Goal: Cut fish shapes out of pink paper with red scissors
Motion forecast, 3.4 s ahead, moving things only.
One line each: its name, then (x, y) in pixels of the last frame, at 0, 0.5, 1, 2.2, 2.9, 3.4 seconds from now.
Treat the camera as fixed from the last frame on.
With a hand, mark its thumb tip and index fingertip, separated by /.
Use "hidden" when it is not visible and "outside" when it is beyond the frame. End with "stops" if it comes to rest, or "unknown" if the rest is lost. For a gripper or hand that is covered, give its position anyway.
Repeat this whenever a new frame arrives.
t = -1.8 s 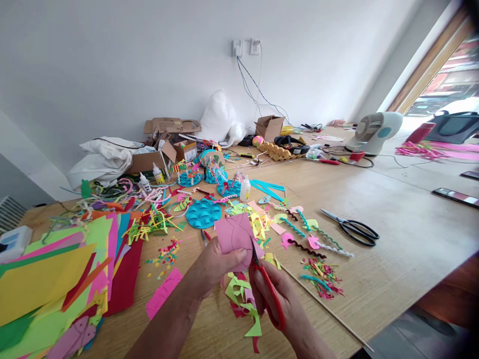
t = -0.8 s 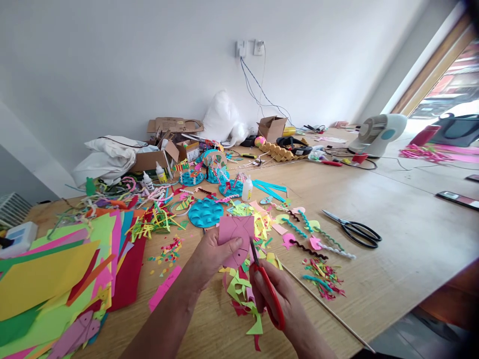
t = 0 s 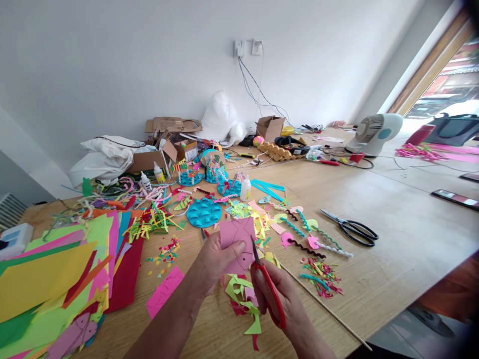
pink paper with fish drawing: (237, 243) (236, 242) (237, 246) (234, 250) stops
right hand: (254, 267)/(259, 292) (253, 269)/(258, 292) (253, 271)/(261, 296) (251, 275)/(260, 299) stops

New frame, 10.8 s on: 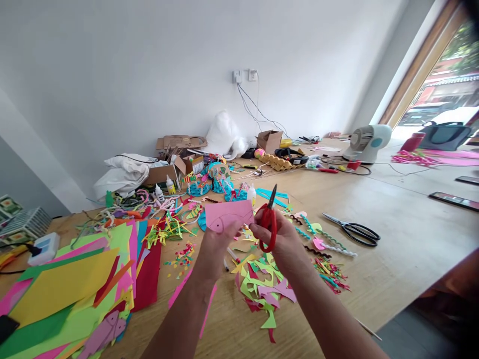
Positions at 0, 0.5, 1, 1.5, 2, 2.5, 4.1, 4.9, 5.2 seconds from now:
pink paper with fish drawing: (228, 216) (239, 221) (220, 224) (212, 231) (209, 231) (224, 240) (241, 252) (250, 259) (250, 263)
red-handled scissors: (268, 220) (277, 208) (257, 226) (248, 234) (249, 235) (256, 231) (258, 241) (264, 265) (268, 278)
left hand: (233, 219)/(234, 218) (220, 207)/(220, 200) (242, 224)/(241, 229) (230, 231)/(229, 239) (229, 232)/(229, 238) (212, 221)/(221, 216) (240, 228)/(233, 234) (239, 228)/(236, 240) (240, 231)/(237, 243)
right hand: (248, 226)/(257, 221) (259, 220)/(265, 215) (240, 230)/(247, 227) (233, 238)/(239, 236) (233, 238)/(238, 237) (243, 238)/(247, 239) (244, 240)/(245, 240) unknown

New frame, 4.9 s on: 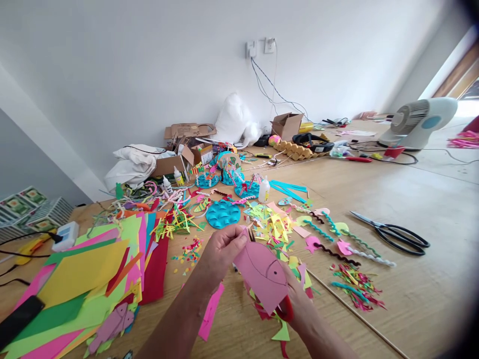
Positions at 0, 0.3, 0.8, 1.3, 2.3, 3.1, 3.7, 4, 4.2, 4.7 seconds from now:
pink paper with fish drawing: (262, 273) (261, 277) (264, 279) (267, 282) (267, 284) (250, 275) (242, 229) (242, 225) (236, 229) (225, 222)
red-handled scissors: (280, 284) (285, 304) (285, 308) (286, 316) (287, 319) (283, 241) (288, 237) (289, 238) (284, 245) (272, 280)
left hand: (249, 234)/(244, 247) (250, 237)/(247, 250) (251, 239)/(245, 252) (253, 240)/(247, 254) (256, 242)/(249, 255) (255, 245)/(252, 248) (262, 232)/(258, 232) (260, 237)/(261, 231) (253, 235)/(253, 239) (247, 230)/(252, 237)

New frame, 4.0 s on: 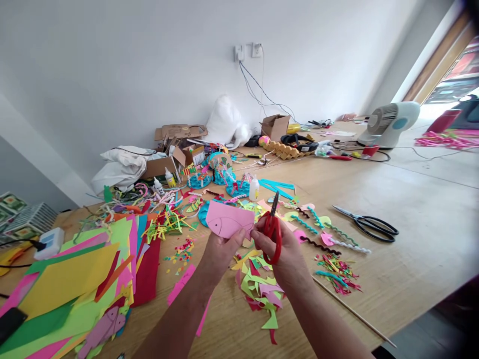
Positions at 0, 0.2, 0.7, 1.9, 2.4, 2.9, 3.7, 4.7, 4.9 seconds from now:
pink paper with fish drawing: (230, 220) (225, 225) (214, 219) (218, 220) (220, 219) (222, 218) (223, 219) (226, 219) (228, 220)
red-handled scissors: (272, 230) (268, 237) (258, 270) (258, 270) (260, 271) (262, 272) stops
left hand: (247, 231)/(248, 226) (240, 230)/(241, 234) (235, 225)/(239, 232) (238, 228)/(241, 236) (238, 229)/(242, 237) (239, 231)/(243, 237) (241, 231)/(245, 237) (242, 234)/(246, 241) (243, 235)/(246, 243)
right hand: (250, 231)/(257, 230) (250, 235)/(254, 241) (240, 254)/(250, 274) (241, 257)/(252, 277) (244, 259)/(255, 277) (245, 259)/(256, 278) (247, 257)/(254, 278) (247, 261)/(255, 280) (246, 262)/(255, 281)

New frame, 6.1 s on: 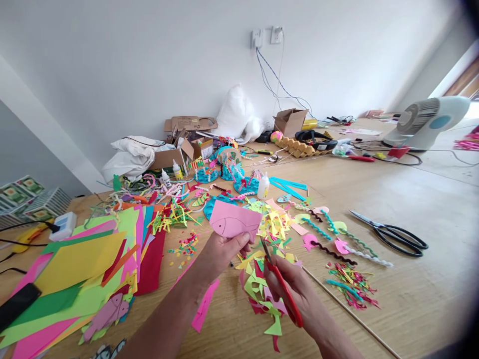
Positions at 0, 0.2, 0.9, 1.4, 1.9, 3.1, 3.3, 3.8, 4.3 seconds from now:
pink paper with fish drawing: (235, 221) (241, 226) (246, 251) (238, 248) (243, 245) (247, 265) (247, 265) (248, 268) (248, 273)
red-handled scissors: (281, 283) (297, 254) (280, 246) (279, 258) (282, 274) (283, 285) (283, 286) (284, 289) (284, 290)
left hand: (250, 235)/(253, 242) (257, 238)/(255, 249) (249, 245)/(254, 242) (248, 234)/(246, 234) (250, 231)/(245, 232) (260, 237)/(255, 241) (260, 237)/(255, 242) (260, 239)/(256, 245) (261, 243)/(257, 248)
right hand: (262, 267)/(271, 285) (270, 252)/(276, 251) (264, 248)/(270, 249) (262, 252)/(273, 264) (265, 262)/(272, 275) (259, 265)/(271, 286) (261, 266)/(269, 287) (263, 269)/(267, 290) (262, 272)/(269, 291)

